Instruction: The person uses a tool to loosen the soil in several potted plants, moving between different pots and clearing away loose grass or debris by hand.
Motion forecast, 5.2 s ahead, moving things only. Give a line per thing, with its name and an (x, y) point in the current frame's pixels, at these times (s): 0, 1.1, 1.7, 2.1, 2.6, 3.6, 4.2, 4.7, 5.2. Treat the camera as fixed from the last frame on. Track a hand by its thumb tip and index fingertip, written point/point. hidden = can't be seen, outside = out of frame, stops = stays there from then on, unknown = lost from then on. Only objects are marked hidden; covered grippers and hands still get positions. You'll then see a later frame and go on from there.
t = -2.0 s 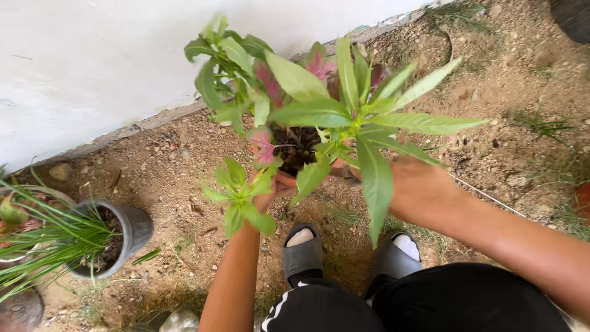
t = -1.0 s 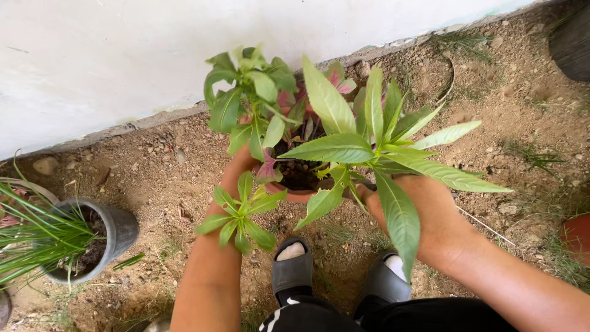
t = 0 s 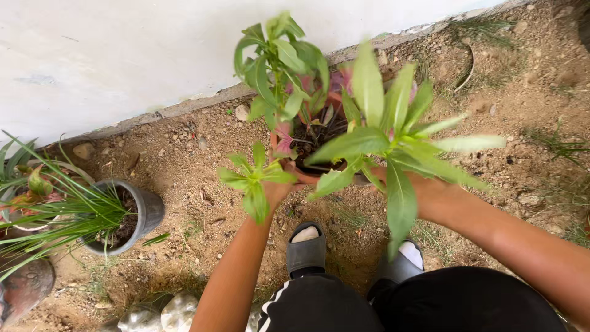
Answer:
large knife with wooden handle: (364, 177) (421, 128) (498, 188) (482, 244) (479, 189) (386, 128) (397, 123) (397, 129) (365, 109)
left hand: (306, 167)/(301, 162) (301, 176)/(291, 166) (382, 161)/(379, 157) (375, 123)/(368, 121) (365, 93)/(359, 91) (349, 85)/(343, 84) (356, 119)/(352, 113) (304, 144)/(301, 138) (298, 145)/(296, 143)
right hand: (385, 186)/(377, 170) (406, 162)/(402, 156) (504, 209)/(500, 187) (506, 275)/(515, 256) (506, 219)/(513, 199) (399, 135)/(400, 132) (403, 137)/(414, 130) (414, 139)/(392, 119) (369, 123)/(376, 103)

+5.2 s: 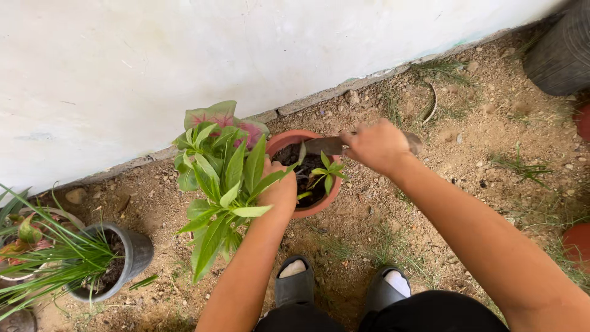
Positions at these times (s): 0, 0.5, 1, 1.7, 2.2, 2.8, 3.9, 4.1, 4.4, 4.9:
large knife with wooden handle: (341, 145) (332, 116) (330, 127) (317, 117) (297, 119) (334, 130) (360, 148) (362, 132) (364, 158) (359, 151)
left hand: (282, 179)/(281, 176) (284, 178)/(283, 179) (279, 177)/(279, 177) (275, 175)/(275, 175) (276, 172)/(276, 172) (281, 171)/(282, 171) (297, 149)/(293, 147) (298, 150)/(295, 147) (302, 147)/(300, 144) (294, 141)/(293, 139)
right hand: (345, 158)/(351, 139) (331, 131)/(329, 115) (328, 131)/(341, 119) (304, 128)/(303, 121) (282, 138)/(280, 129) (333, 140)/(326, 124) (355, 151)/(377, 151) (343, 159)/(352, 149) (357, 165)/(380, 159) (343, 161)/(358, 153)

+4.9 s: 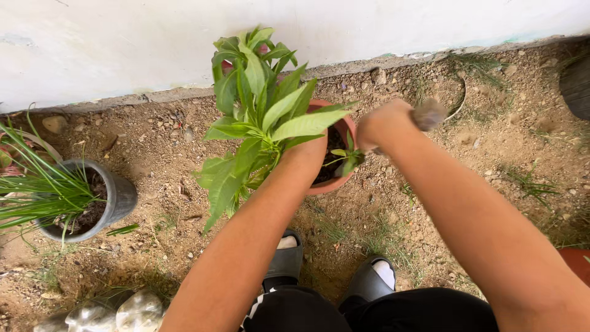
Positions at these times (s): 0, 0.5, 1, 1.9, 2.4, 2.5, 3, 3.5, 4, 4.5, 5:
large knife with wooden handle: (392, 136) (418, 144) (381, 180) (428, 208) (431, 202) (422, 207) (404, 210) (443, 203) (411, 178) (386, 156) (368, 162)
left hand: (321, 112)/(320, 110) (345, 149)/(337, 155) (264, 212)/(267, 208) (309, 206)/(315, 189) (309, 178)/(301, 168) (295, 157)/(286, 149) (244, 163)/(228, 166) (354, 133)/(355, 127) (304, 114)/(307, 107) (285, 116)/(286, 108) (289, 121)/(286, 113)
right hand: (372, 143)/(390, 138) (396, 161)/(395, 151) (368, 189)/(359, 181) (447, 226)/(431, 197) (428, 215)/(433, 200) (420, 217)/(422, 193) (398, 211)/(392, 207) (439, 220)/(431, 175) (404, 182)/(399, 169) (386, 164)/(369, 147) (369, 159)/(374, 166)

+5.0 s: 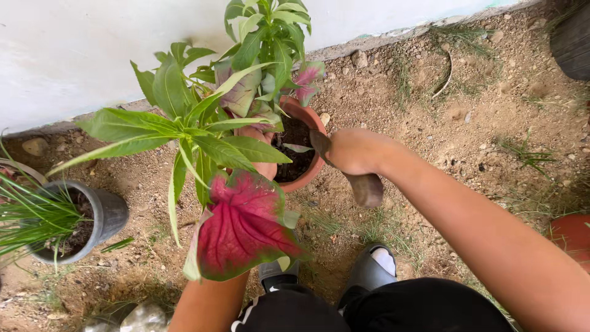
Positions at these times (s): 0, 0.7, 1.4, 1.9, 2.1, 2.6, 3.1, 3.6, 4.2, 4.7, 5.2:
large knife with wooden handle: (336, 159) (333, 151) (340, 116) (349, 137) (347, 148) (328, 161) (340, 144) (332, 158) (361, 143) (395, 146) (490, 115)
left hand: (257, 126)/(253, 118) (244, 120)/(244, 110) (239, 122)/(239, 108) (245, 117)/(246, 105) (271, 110)/(279, 103) (281, 192)/(283, 172) (267, 140)/(267, 121) (273, 157)/(271, 135) (230, 169)/(226, 145) (242, 164)/(245, 141) (282, 162)/(304, 151)
right hand: (336, 155)/(344, 161) (332, 155)/(331, 147) (342, 149)/(341, 141) (364, 156)/(362, 145) (357, 170)/(355, 162) (338, 170)/(319, 167) (349, 160)/(348, 156) (343, 164)/(314, 158) (365, 165)/(360, 152) (419, 154)/(379, 149) (504, 132)/(483, 120)

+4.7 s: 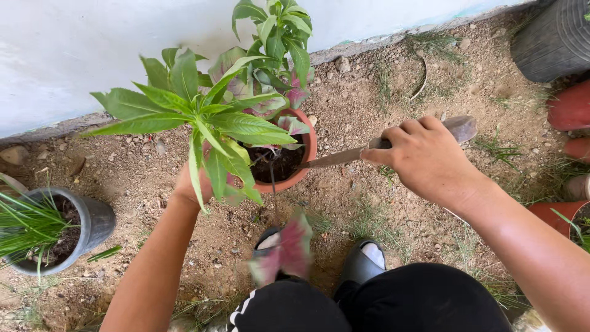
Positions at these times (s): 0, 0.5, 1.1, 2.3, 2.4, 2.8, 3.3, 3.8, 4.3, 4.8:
large knife with wooden handle: (376, 148) (459, 116) (353, 147) (350, 179) (349, 173) (339, 168) (318, 115) (360, 146) hidden hidden
left hand: (230, 171)/(233, 149) (270, 167)/(291, 156) (260, 183)/(258, 168) (254, 178)/(246, 159) (250, 176)/(243, 155) (255, 183)/(252, 169) (268, 186)/(266, 175) (250, 187)/(239, 178) (239, 158)/(228, 139) (249, 141)/(247, 126)
right hand: (398, 153)/(362, 151) (471, 130)/(453, 120) (363, 165)/(344, 164) (335, 198)/(335, 189) (339, 197)/(336, 188) (351, 186)/(342, 171) (323, 149)/(314, 139) (360, 147)/(357, 141) (334, 138)/(333, 139) (341, 128)/(356, 119)

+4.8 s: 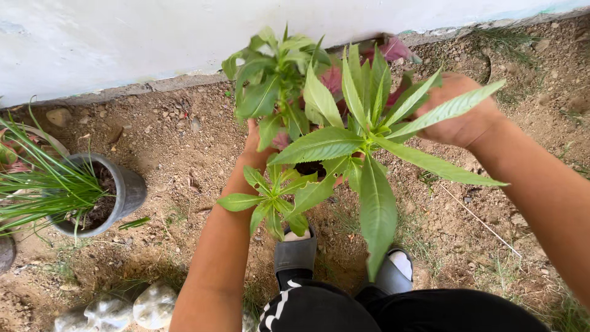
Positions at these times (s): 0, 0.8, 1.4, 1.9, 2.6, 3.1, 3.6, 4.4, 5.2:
terracotta pot with green and pink leafy plants: (312, 148) (321, 144) (313, 145) (317, 139) (321, 148) (235, 146) (153, 152) (160, 162) (160, 162)
large knife with wooden handle: hidden (443, 145) (433, 162) (394, 143) (477, 211) (455, 225) (429, 233) (491, 261) outside
left hand: (295, 129)/(295, 112) (276, 138)/(281, 130) (282, 134)/(274, 118) (277, 160)/(268, 146) (333, 152)/(333, 136) (232, 188)/(233, 181) (146, 190)/(150, 184) (267, 219)/(272, 215) (281, 208)/(281, 203)
right hand: (408, 131)/(426, 123) (387, 140)/(383, 131) (377, 143)/(377, 132) (379, 128)/(378, 117) (490, 233)/(493, 212) (466, 244)/(471, 228) (439, 249)/(446, 233) (481, 267)/(503, 261) outside

